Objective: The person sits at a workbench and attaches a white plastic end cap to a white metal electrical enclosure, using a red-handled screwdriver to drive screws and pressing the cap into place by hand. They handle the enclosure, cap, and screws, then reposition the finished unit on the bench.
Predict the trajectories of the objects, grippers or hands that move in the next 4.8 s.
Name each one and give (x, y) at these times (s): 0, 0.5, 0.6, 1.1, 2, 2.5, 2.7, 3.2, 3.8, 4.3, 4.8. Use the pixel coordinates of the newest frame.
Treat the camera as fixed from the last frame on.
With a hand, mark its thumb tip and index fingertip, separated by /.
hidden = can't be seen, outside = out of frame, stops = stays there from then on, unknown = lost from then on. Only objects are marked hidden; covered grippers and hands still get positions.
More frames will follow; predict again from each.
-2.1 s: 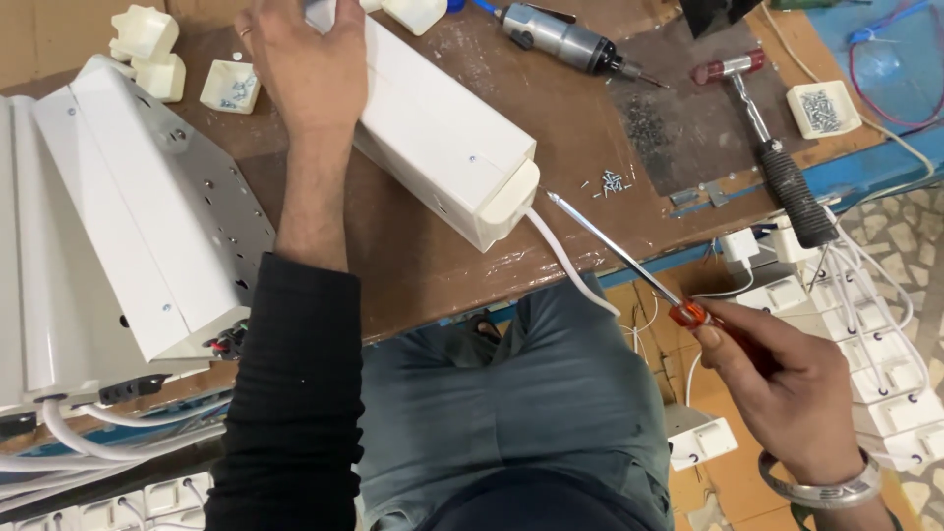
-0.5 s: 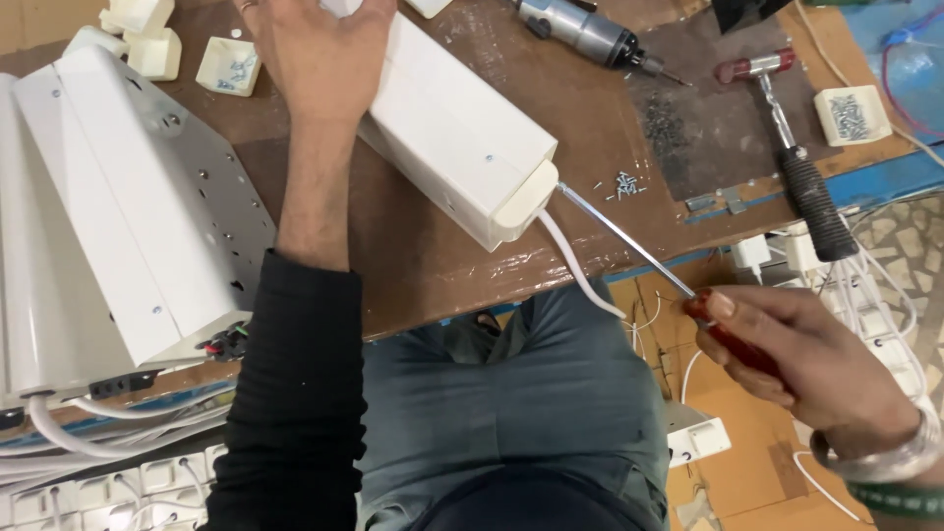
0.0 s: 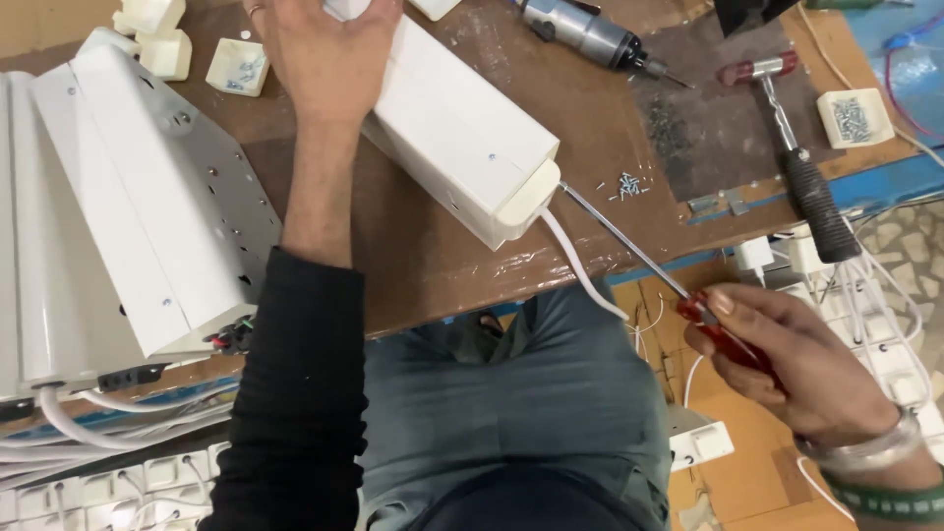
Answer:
right hand: (717, 310)/(698, 312) (726, 294)/(705, 314) (701, 303)/(685, 312) (713, 297)/(703, 312) (701, 319)/(707, 289) (692, 311)/(704, 281) (707, 301)/(684, 321) (716, 294)/(696, 307) (704, 302)/(693, 320) (705, 309)/(690, 312) (706, 309)/(691, 305)

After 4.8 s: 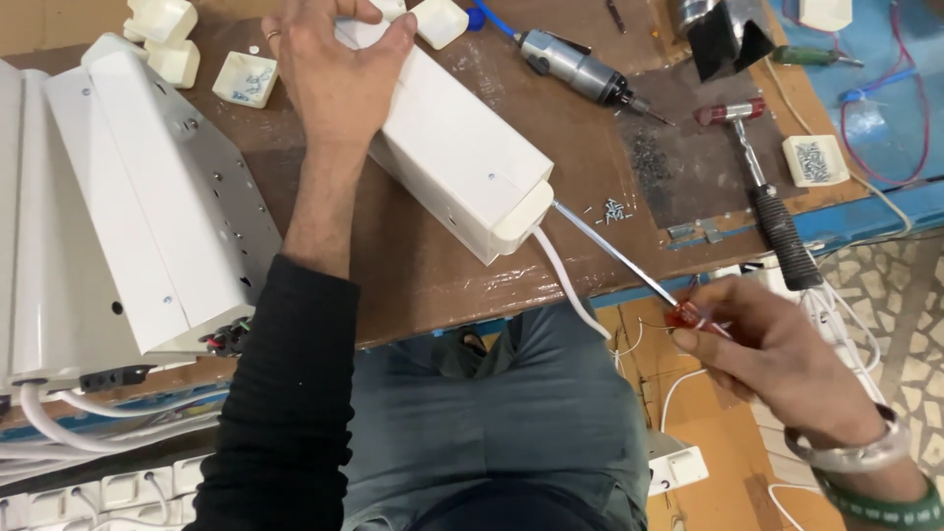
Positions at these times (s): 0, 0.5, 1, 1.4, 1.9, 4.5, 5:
red-handled screwdriver: (670, 301) (669, 302) (673, 299) (670, 299) (670, 296) (613, 342) (612, 344)
right hand: (691, 327)/(677, 323) (682, 330)/(690, 316) (687, 335)/(694, 318) (692, 324)/(678, 318) (689, 318)/(682, 310) (621, 372)/(625, 351) (625, 368)/(622, 348)

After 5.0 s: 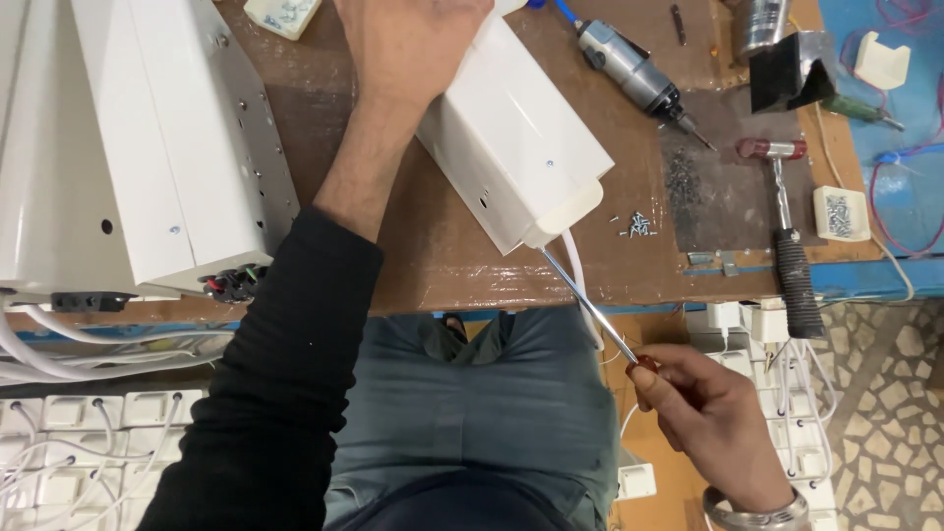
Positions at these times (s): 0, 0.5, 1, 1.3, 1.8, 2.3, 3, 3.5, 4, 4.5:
red-handled screwdriver: (628, 354) (728, 310) (680, 184) stops
white metal enclosure with cord: hidden (503, 116) (499, 115) (499, 116) (493, 115) (509, 141) outside outside outside (716, 499)
right hand: (644, 379)/(641, 360) (721, 334)/(733, 310) (606, 197)/(618, 183) (579, 182)/(574, 193) (585, 195)/(579, 219) (573, 268)/(560, 265) outside outside outside outside

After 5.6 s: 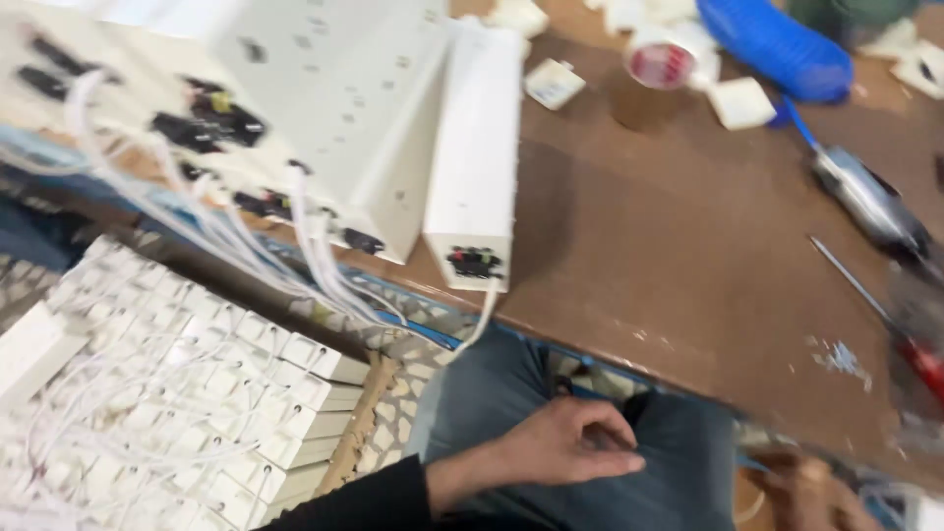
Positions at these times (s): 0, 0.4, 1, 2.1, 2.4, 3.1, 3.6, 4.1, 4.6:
white metal enclosure with cord: (476, 150) (476, 150) (493, 143) (598, 181) (589, 163) (603, 164) stops
white plastic end cap: (740, 103) (740, 103) (740, 103) (665, 67) (688, 161) (628, 374) (611, 366) (600, 354) (594, 355)
left hand: (633, 469)/(626, 449) (411, 291)/(350, 226) (501, 284)/(460, 205) (598, 305)/(545, 208) (593, 302)/(541, 205) (609, 372)/(615, 368) (600, 370)/(609, 361) (599, 368)/(606, 349) (588, 360)/(600, 348)
right hand: (808, 466)/(786, 464) (444, 262)/(482, 201) (477, 201)/(564, 148) (651, 107)/(657, 94) (707, 188)/(703, 195) (765, 291)/(769, 278) (715, 281)/(725, 266) (638, 363)/(646, 358) (651, 360)/(656, 353)

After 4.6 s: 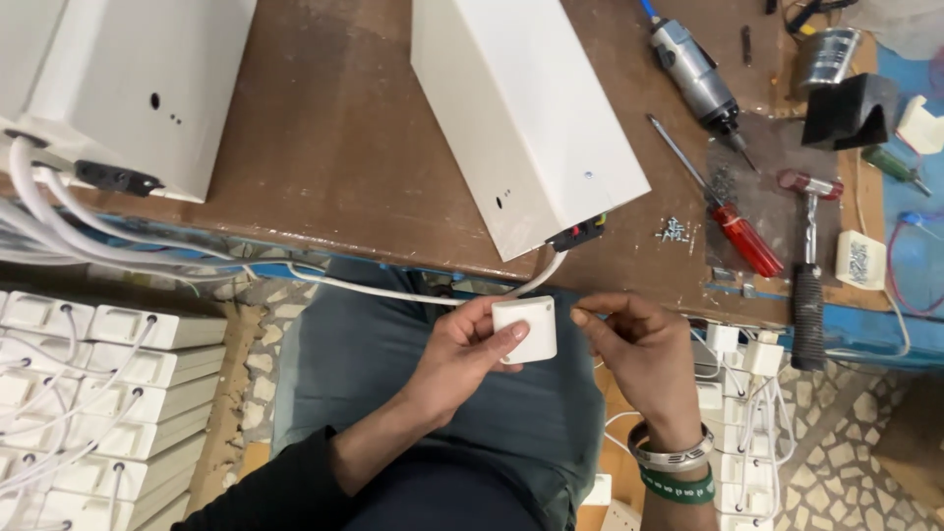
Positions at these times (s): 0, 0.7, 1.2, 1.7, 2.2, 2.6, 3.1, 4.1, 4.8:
white plastic end cap: (525, 329) (536, 339) (530, 337) (529, 335) (527, 323) (523, 326) (523, 330) (515, 305) (524, 315)
left hand: (517, 326)/(527, 308) (521, 329)/(533, 324) (516, 325)/(529, 324) (515, 321)/(528, 322) (504, 310)/(519, 310) (502, 311)/(515, 314) (501, 317)/(515, 320) (502, 308)/(513, 295) (500, 311)/(515, 305)
right hand: (580, 317)/(583, 308) (658, 242)/(659, 234) (653, 249)/(657, 240) (656, 262)/(646, 248) (610, 282)/(612, 273) (657, 269)/(664, 257) (615, 271)/(617, 261) (525, 348)/(543, 338) (543, 344)/(570, 306)

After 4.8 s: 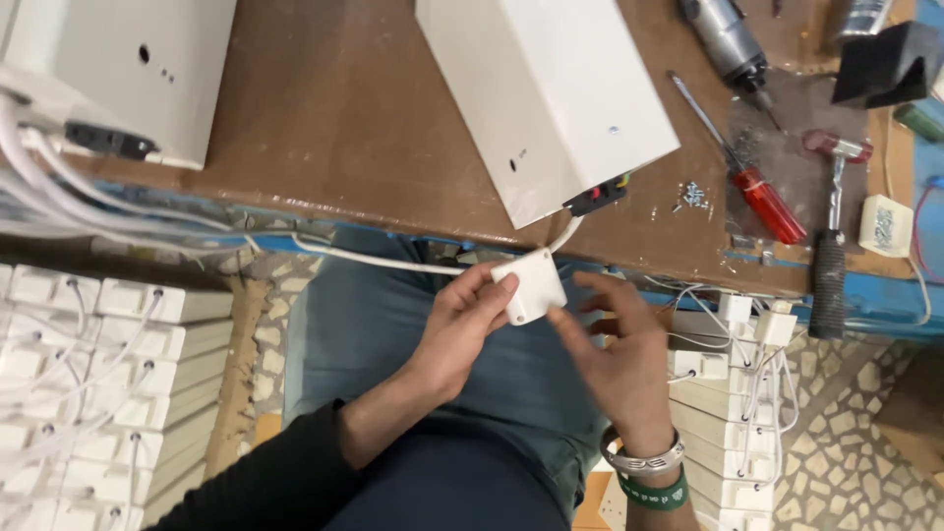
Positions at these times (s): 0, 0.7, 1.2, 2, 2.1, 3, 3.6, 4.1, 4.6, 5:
red-handled screwdriver: (736, 164) (736, 164) (771, 175) (678, 376) (675, 375) (692, 339) (693, 338) (697, 340) (699, 334) (710, 334)
white plastic end cap: (531, 286) (530, 295) (533, 281) (571, 255) (575, 247) (598, 185) stops
left hand: (506, 282)/(521, 276) (514, 289)/(540, 300) (517, 282)/(535, 292) (563, 264)/(565, 269) (565, 258)/(565, 264) (608, 199)/(587, 196) (597, 201)/(588, 195) (600, 202)/(600, 198) stops
right hand: (551, 317)/(580, 277) (580, 313)/(633, 272) (766, 190)/(780, 174) (682, 413)/(696, 378) (674, 406)/(697, 375) (691, 372)/(714, 344) (700, 372)/(717, 343) (724, 364)/(694, 361) (702, 369)/(703, 351) (718, 364)/(719, 346)

